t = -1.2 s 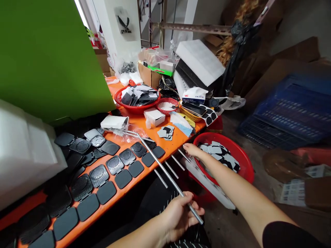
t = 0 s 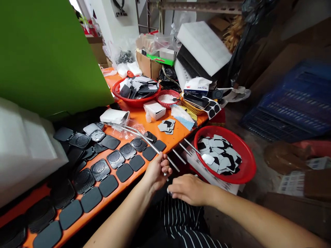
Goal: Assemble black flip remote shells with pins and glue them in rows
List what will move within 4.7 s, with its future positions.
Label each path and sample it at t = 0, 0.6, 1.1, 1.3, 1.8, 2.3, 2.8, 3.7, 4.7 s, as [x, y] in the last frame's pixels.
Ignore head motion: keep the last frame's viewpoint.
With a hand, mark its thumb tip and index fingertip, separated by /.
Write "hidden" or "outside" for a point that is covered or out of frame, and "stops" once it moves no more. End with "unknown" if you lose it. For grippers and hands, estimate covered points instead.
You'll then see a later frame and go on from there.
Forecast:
steel rod: [154, 148] [154, 152] [152, 148] [152, 149] [152, 149] [153, 149] [156, 148] [140, 134] [141, 136]
left hand: [163, 153]/[166, 158] [163, 153]/[166, 160] [159, 149]/[162, 157] [160, 150]/[162, 158] [159, 154]/[164, 157] [158, 155]/[165, 157] [164, 151]/[167, 159] [141, 136]/[143, 135] [144, 139]/[145, 137]
right hand: [173, 191]/[172, 192] [176, 179]/[174, 180] [184, 157]/[181, 161] [179, 149]/[178, 154] [179, 147]/[177, 152] [184, 146]/[182, 146] [158, 146]/[157, 151] [150, 160]/[149, 162] [169, 154]/[167, 157]

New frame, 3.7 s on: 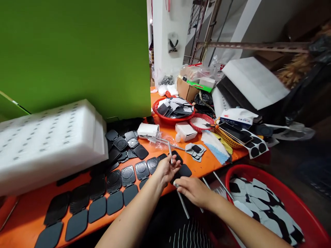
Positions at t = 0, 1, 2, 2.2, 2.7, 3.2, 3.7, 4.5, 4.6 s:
steel rod: [171, 153] [171, 155] [171, 156] [172, 155] [169, 153] [176, 157] [179, 156] stops
right hand: [179, 186]/[175, 187] [194, 184]/[191, 186] [195, 190]/[193, 186] [199, 195]/[197, 189] [171, 146]/[169, 149] [168, 145]/[168, 147] stops

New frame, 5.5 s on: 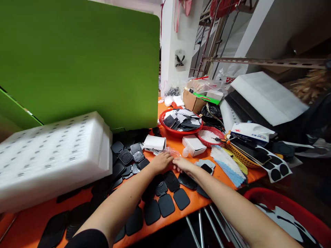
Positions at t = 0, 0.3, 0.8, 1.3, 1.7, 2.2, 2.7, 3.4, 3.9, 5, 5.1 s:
steel rod: hidden hidden [191, 166] [205, 176] [208, 171] [213, 209] [211, 192] [209, 172] [241, 185] hidden hidden
black flip remote shell: [197, 187] [197, 187] [197, 187] [187, 184] [188, 186] [191, 185] stops
black flip remote shell: [176, 190] [176, 190] [176, 190] [171, 192] [170, 195] [179, 195] stops
left hand: [173, 164]/[175, 161] [170, 160]/[172, 161] [169, 160]/[171, 159] [198, 198]/[192, 180] [200, 202]/[195, 181] [204, 192]/[202, 180] [193, 188]/[195, 199] [194, 209]/[194, 202] [184, 215]/[185, 210] [187, 227]/[187, 222] [186, 226]/[186, 221]

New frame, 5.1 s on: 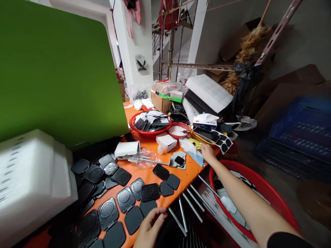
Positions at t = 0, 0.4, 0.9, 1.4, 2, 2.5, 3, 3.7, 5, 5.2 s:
steel rod: [155, 162] [155, 162] [155, 162] [152, 161] [156, 160] [145, 160] [114, 164] [148, 169] [163, 181] [182, 182]
clear plastic sleeve: [145, 159] [145, 159] [145, 159] [145, 159] [145, 159] [145, 159] [145, 159] [138, 160] [141, 160] [141, 160]
left hand: [164, 215]/[166, 211] [157, 209]/[160, 206] [156, 193]/[160, 188] [166, 163]/[166, 164] [166, 158]/[166, 158] [150, 153]/[148, 163] [116, 152]/[122, 161] [135, 162]/[135, 158] [154, 165]/[159, 167] [179, 174]/[180, 172]
right hand: [201, 147]/[197, 144] [177, 157]/[174, 157] [170, 154]/[171, 152] [174, 161]/[172, 155] [177, 165]/[170, 163] [171, 160]/[171, 163] [151, 159]/[148, 161] [138, 161]/[138, 162] [168, 186]/[167, 196] [185, 185]/[186, 194]

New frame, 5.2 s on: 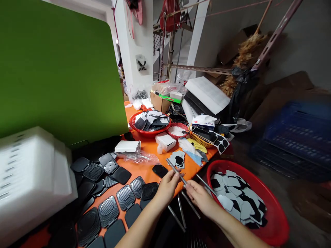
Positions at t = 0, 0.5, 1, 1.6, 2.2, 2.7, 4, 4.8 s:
steel rod: [183, 180] [192, 146] [191, 152] stops
black flip remote shell: [156, 190] [156, 190] [156, 190] [156, 189] [153, 184] [154, 184] [155, 185] [153, 182]
left hand: [180, 172]/[180, 171] [172, 193]/[174, 189] [150, 219]/[154, 214] [150, 221]/[153, 211] [151, 220]/[153, 205] [174, 207]/[166, 186] [168, 205]/[166, 193] [155, 206]/[148, 187]
right hand: [185, 183]/[186, 192] [195, 151]/[192, 151] [178, 179]/[175, 177] [160, 194]/[155, 184] [155, 181]/[156, 174] [168, 186]/[170, 173] [170, 183]/[169, 174] [155, 190]/[154, 180]

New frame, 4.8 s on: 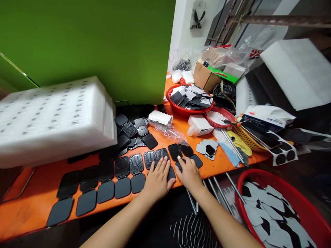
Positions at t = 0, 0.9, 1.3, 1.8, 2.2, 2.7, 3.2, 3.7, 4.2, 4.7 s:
clear plastic sleeve: [171, 133] [167, 132] [162, 124] [168, 120] [174, 121] stops
left hand: [173, 179]/[171, 161] [190, 172]/[186, 155] [189, 172]/[185, 157] [189, 171]/[185, 156] [196, 178]/[193, 161] [202, 180]/[199, 164] [200, 181]/[196, 163] [200, 181]/[196, 163] unknown
right hand: [177, 166]/[177, 157] [172, 141]/[178, 129] [172, 126]/[171, 126] [172, 125]/[172, 119] [198, 129]/[192, 129] [188, 130]/[189, 132] [185, 132]/[185, 138] stops

